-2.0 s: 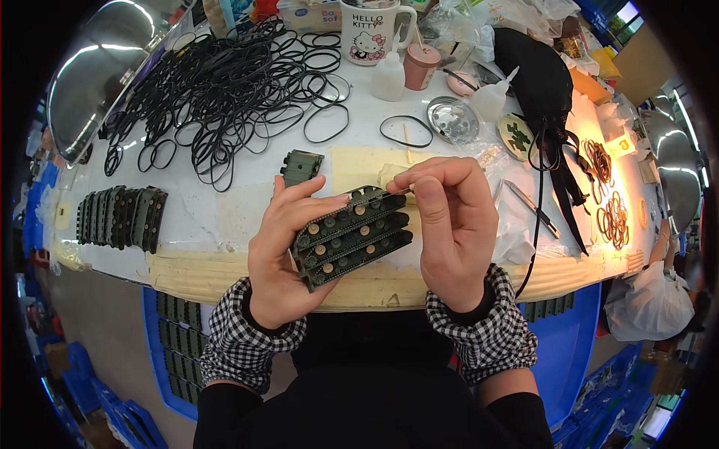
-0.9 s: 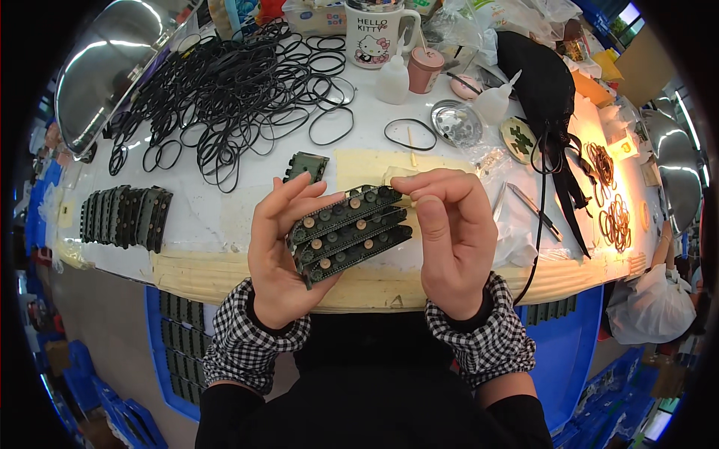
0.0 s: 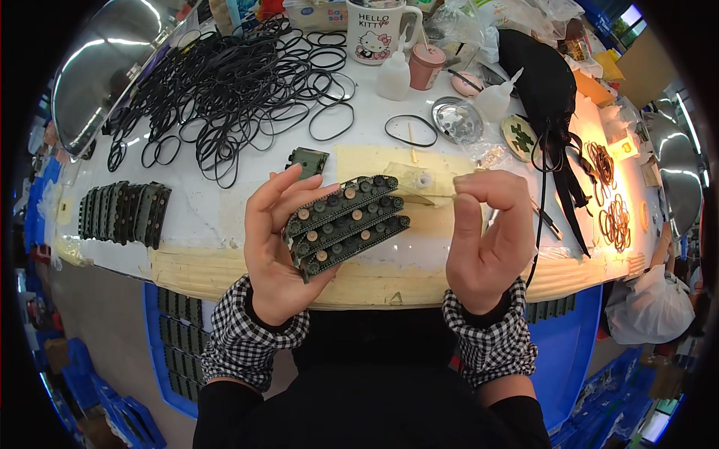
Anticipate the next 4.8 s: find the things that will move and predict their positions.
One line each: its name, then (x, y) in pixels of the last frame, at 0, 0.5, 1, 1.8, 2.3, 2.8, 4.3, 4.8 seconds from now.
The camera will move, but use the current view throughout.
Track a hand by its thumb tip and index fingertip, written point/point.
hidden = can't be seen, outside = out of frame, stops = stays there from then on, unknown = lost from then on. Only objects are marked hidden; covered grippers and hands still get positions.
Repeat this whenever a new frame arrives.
stack of green toy tank chassis: (346, 226) (346, 227) (348, 229) (351, 230) (352, 231) (347, 233) (367, 228) (372, 228)
thin metal glue needle: (431, 195) (399, 213) (432, 180) (383, 196) (433, 179) (375, 224) hidden hidden
white tissue: (514, 232) (514, 232) (514, 232) (514, 232) (514, 232) (514, 232) (478, 231) (377, 262)
right hand: (448, 192)/(461, 189) (413, 210)/(417, 203) (452, 176)/(461, 169) (402, 186)/(403, 182) (461, 172)/(468, 172) (391, 213)/(398, 207) (501, 241)/(508, 232) (395, 290)/(376, 278)

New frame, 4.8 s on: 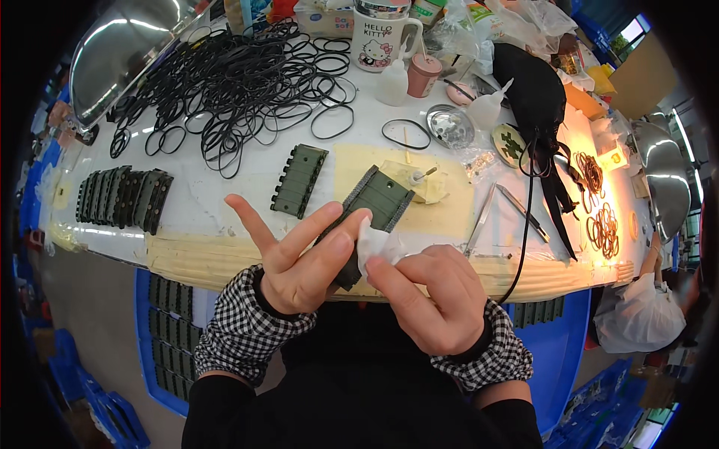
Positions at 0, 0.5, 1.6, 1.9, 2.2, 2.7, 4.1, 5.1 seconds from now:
stack of green toy tank chassis: (368, 216) (360, 218) (357, 234) (355, 234) (355, 235) (344, 219) stops
thin metal glue needle: hidden hidden (394, 198) (378, 202) (376, 202) (436, 172) (369, 226) (436, 171)
white tissue: (374, 244) (503, 221) (492, 210) (487, 204) stops
left hand: (365, 244)/(347, 236) (364, 247)/(336, 230) (355, 261)/(324, 190) (356, 260)/(324, 192) (358, 259)/(324, 193) (343, 244)/(303, 176) (347, 243)/(301, 175) (339, 241)/(296, 173)
right hand: (388, 278)/(371, 261) (526, 231)/(530, 224) (420, 191)/(425, 185) (397, 194)/(401, 189) (394, 195)/(398, 189) (458, 165)/(466, 167) (382, 215)/(390, 209) (458, 164)/(466, 167)

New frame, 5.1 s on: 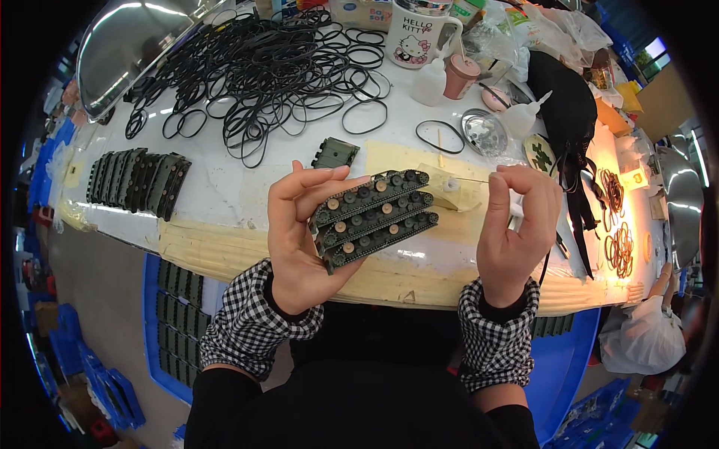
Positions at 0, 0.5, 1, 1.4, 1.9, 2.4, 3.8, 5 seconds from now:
stack of green toy tank chassis: (372, 219) (378, 224) (375, 226) (373, 229) (375, 226) (376, 224) (362, 217) (408, 248)
thin metal glue needle: (472, 180) (421, 225) (387, 202) (394, 210) (383, 219) (433, 208) (377, 234) hidden
right hand: (495, 175)/(503, 179) (440, 209)/(452, 205) (399, 196)/(412, 192) (410, 198)/(419, 196) (398, 207)/(411, 207) (453, 193)/(457, 190) (387, 222)/(402, 220) (422, 255)/(400, 221)

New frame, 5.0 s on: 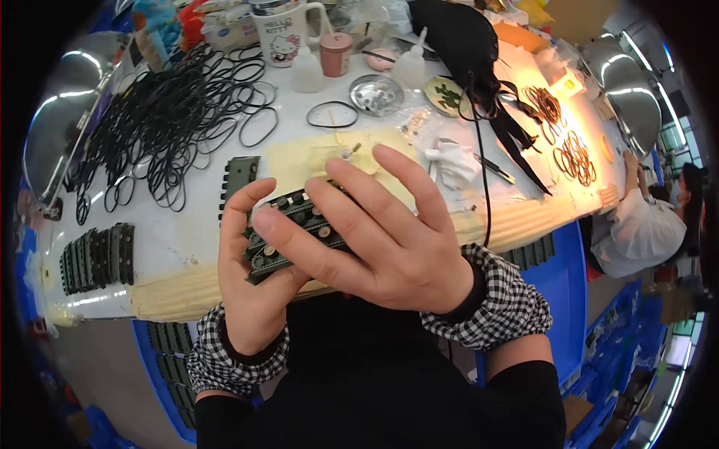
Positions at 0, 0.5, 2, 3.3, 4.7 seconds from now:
stack of green toy tank chassis: (303, 230) (595, 228) (563, 247) (507, 306) (509, 297)
left hand: (316, 260)/(267, 178) (389, 318)/(336, 180) (278, 265)/(274, 192) (256, 259)/(260, 188) (248, 268)/(239, 193)
right hand: (320, 232)/(268, 208) (572, 235)/(610, 205) (554, 250)/(557, 251) (504, 313)/(507, 310) (562, 215)/(560, 210)

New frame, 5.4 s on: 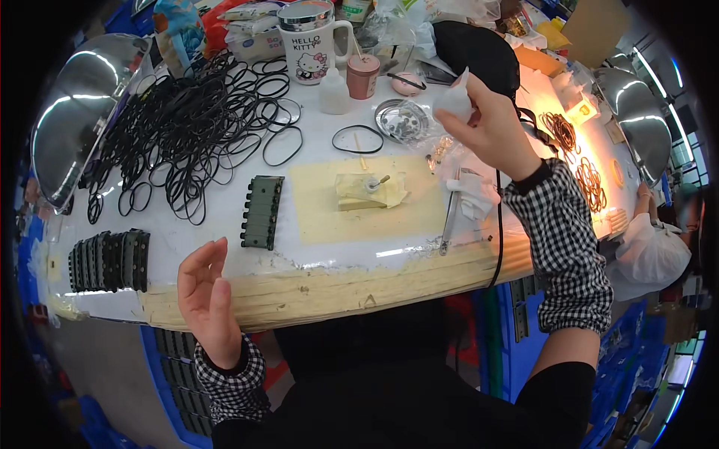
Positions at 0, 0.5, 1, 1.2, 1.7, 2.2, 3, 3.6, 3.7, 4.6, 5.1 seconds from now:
stack of green toy tank chassis: (131, 260) (131, 260) (131, 260) (131, 260) (131, 260) (131, 260) (131, 260) (131, 260) (135, 253) (110, 253) (110, 254)
translucent glue squeeze bottle: (453, 103) (431, 134) (428, 135) (430, 136) (451, 86) (445, 89) (436, 94) stops
single green toy tank chassis: (262, 212) (262, 212) (262, 212) (262, 212) (262, 212) (261, 205) (236, 213) (235, 203) stops
left hand: (222, 281)/(212, 242) (267, 246)/(255, 226) unknown
right hand: (441, 115)/(450, 100) (448, 135)/(432, 118) (448, 130)/(433, 119) (448, 132)/(434, 120) (445, 98)/(455, 82) (453, 99)/(464, 72) (460, 234)/(459, 210) (478, 226)/(475, 212) (475, 227)/(472, 212) (480, 228)/(479, 215) (477, 230)/(475, 217)

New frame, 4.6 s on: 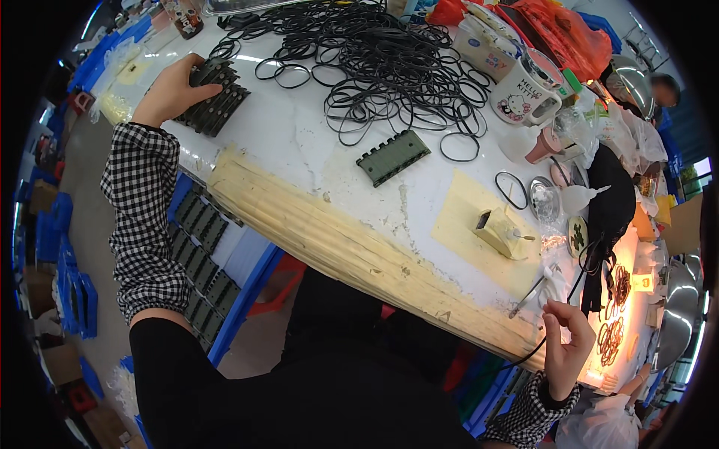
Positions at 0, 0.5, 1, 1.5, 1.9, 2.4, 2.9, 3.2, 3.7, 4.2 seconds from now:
stack of green toy tank chassis: (216, 97) (214, 98) (336, 192) (447, 265) (467, 262) (454, 262) (450, 259) (443, 254) (452, 259) (451, 250)
left hand: (212, 90)/(202, 65) (213, 94)/(204, 63) (316, 221)/(352, 158) (406, 291)/(488, 192) (431, 304)/(473, 224) (442, 270)/(449, 233) (442, 282)/(448, 237) (425, 281)/(435, 223) (429, 273)/(441, 214) (428, 269)/(442, 211)
right hand: (548, 315)/(553, 305) (545, 315)/(550, 305) (454, 312)/(496, 253) (443, 289)/(467, 245) (463, 289)/(490, 238) (473, 284)/(473, 244) (472, 287)/(471, 253) (430, 408)/(479, 352) outside outside

